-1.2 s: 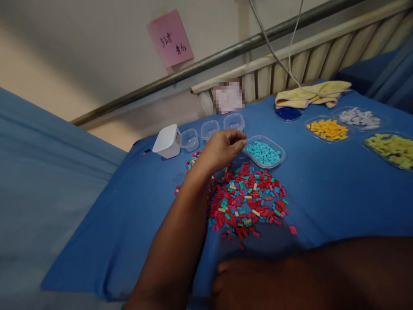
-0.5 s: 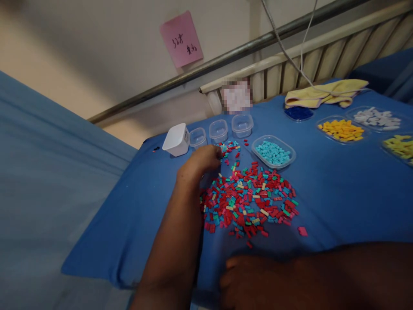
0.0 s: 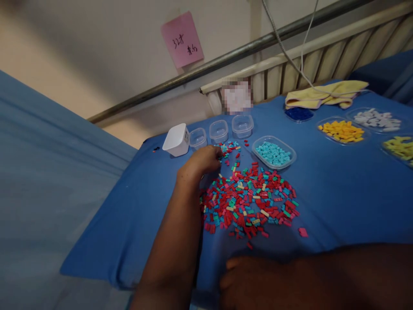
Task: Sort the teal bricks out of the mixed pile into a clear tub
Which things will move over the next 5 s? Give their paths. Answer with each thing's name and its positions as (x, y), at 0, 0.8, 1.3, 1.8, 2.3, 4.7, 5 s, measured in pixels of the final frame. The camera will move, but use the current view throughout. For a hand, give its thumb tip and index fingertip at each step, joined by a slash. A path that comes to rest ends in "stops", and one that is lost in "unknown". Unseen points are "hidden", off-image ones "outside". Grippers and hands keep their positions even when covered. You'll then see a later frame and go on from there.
pile of mixed small bricks: (248, 199) (248, 199) (248, 199) (248, 199) (248, 199) (248, 199) (232, 196)
right hand: outside outside outside outside outside (277, 217)/(284, 188) (255, 208)/(270, 182)

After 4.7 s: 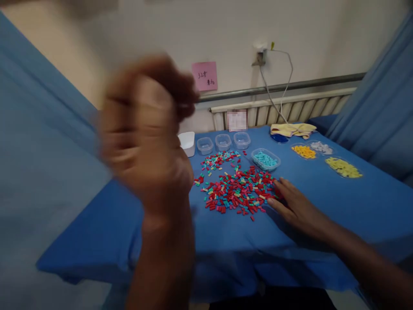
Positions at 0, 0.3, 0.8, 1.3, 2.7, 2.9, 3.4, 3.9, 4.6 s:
pile of mixed small bricks: (237, 189) (233, 190) (235, 190) (235, 190) (228, 199) (228, 198) (228, 195) stops
left hand: (163, 100)/(184, 95) (204, 175)/(195, 170) (236, 217)/(226, 191) (238, 203)/(227, 183) (229, 169)/(223, 162) (233, 163)/(228, 156) (231, 155)/(228, 152) (247, 157)/(246, 152) (237, 157)/(230, 152)
right hand: (269, 201)/(272, 184) (253, 196)/(262, 181) (248, 187)/(251, 175) (244, 181)/(244, 171) (233, 185)/(227, 173) (234, 184)/(229, 172) (242, 177)/(235, 175) (256, 161)/(261, 148) (241, 183)/(238, 170)

